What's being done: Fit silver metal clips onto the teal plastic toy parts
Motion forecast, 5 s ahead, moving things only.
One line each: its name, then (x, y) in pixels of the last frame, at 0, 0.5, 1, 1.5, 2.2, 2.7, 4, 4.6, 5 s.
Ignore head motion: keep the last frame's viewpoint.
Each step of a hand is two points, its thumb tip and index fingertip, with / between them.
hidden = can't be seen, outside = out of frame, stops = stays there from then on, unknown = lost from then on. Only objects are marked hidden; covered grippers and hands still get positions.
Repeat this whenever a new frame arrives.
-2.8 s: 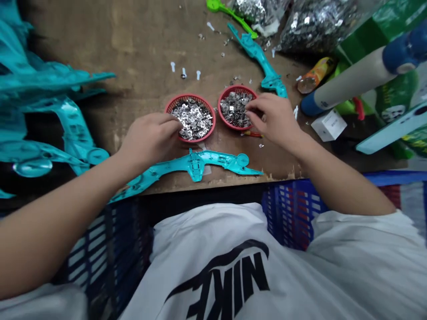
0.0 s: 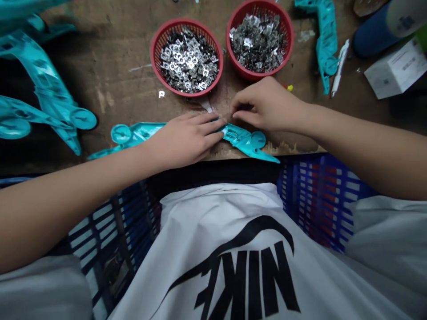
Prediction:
small red and yellow screwdriver: (279, 89) (279, 89) (276, 88) (246, 124) (242, 127) (256, 98) (259, 90) stops
left hand: (213, 144)/(226, 140) (215, 142)/(223, 141) (210, 133)/(223, 130) (209, 131)/(218, 115) (215, 132)/(221, 123) (213, 132)/(223, 128) unknown
right hand: (233, 117)/(228, 119) (227, 128)/(221, 130) (281, 87)/(278, 86) (255, 124)/(247, 123) (248, 127)/(241, 135) (257, 100)/(258, 100) (243, 135)/(234, 131) (239, 130)/(235, 116) (236, 127)/(236, 126)

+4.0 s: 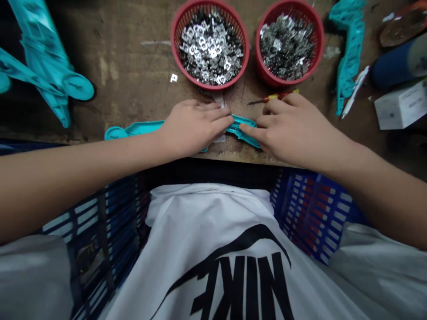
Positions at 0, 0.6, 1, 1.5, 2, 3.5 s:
teal plastic toy part: (199, 127) (202, 125) (202, 126) (203, 125) (203, 126) (190, 175)
right hand: (252, 139)/(242, 133) (248, 134)/(246, 118) (246, 130)/(244, 128) (244, 132)/(244, 134) (253, 128)/(252, 122) (245, 144)/(238, 127)

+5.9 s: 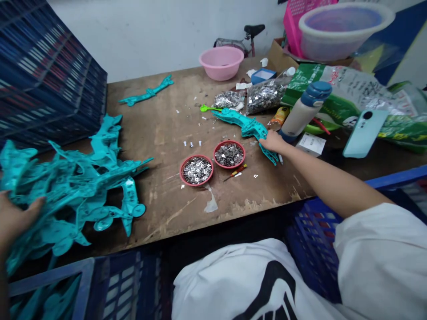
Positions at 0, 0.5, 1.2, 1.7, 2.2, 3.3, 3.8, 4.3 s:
teal plastic toy part: hidden hidden outside outside (185, 245) (214, 195) stops

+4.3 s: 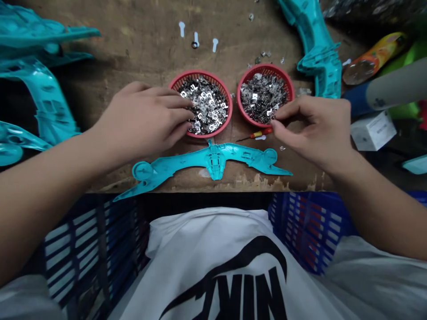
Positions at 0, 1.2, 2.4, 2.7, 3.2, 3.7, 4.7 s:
teal plastic toy part: (215, 158) (214, 158) (217, 165) (219, 164) (201, 156) stops
silver metal clip: hidden hidden (224, 144) (226, 152) (228, 159) hidden hidden
left hand: (189, 118)/(196, 121) (185, 110)/(182, 104) (227, 153)/(218, 138) (232, 159)/(227, 150) (218, 183)/(215, 176) (216, 177)/(215, 180) (215, 176)/(214, 176)
right hand: (269, 121)/(268, 122) (240, 155)/(248, 156) (234, 157)/(212, 138) (231, 159)/(216, 156) (241, 149)/(237, 150) (238, 158)/(230, 159) (233, 155)/(224, 154)

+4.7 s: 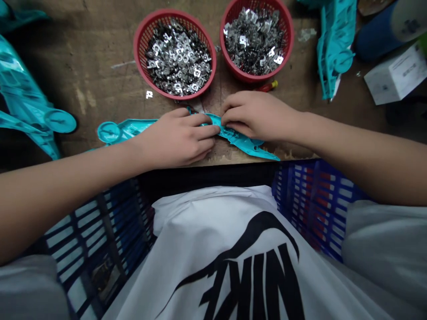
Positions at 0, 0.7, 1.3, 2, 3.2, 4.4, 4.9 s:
small red and yellow screwdriver: (262, 89) (252, 111) (245, 126) (243, 128) (257, 87) stops
left hand: (209, 148)/(209, 151) (209, 146)/(210, 149) (210, 140)/(214, 125) (212, 139)/(221, 118) (207, 140)/(221, 123) (207, 140)/(221, 119) (207, 142)/(218, 131)

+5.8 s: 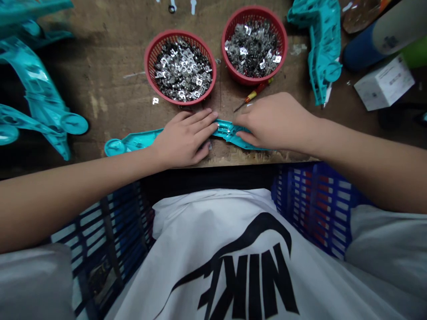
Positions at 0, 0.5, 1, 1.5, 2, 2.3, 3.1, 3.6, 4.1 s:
teal plastic toy part: (191, 133) (191, 133) (191, 135) (191, 133) (190, 133) (191, 135) outside outside outside
left hand: (207, 143)/(220, 128) (207, 143)/(221, 128) (208, 143)/(218, 127) (208, 143)/(220, 127) (208, 142)/(217, 129) (208, 143)/(219, 128) (149, 154)/(172, 147) (158, 138)/(164, 138) (153, 131)/(157, 128)
right hand: (238, 130)/(244, 126) (239, 130)/(243, 126) (232, 132)/(233, 127) (234, 135)/(240, 135) (237, 121)/(232, 119) (234, 137)/(226, 120) (325, 17)/outside (322, 32)/(333, 29) (300, 60)/(337, 28)

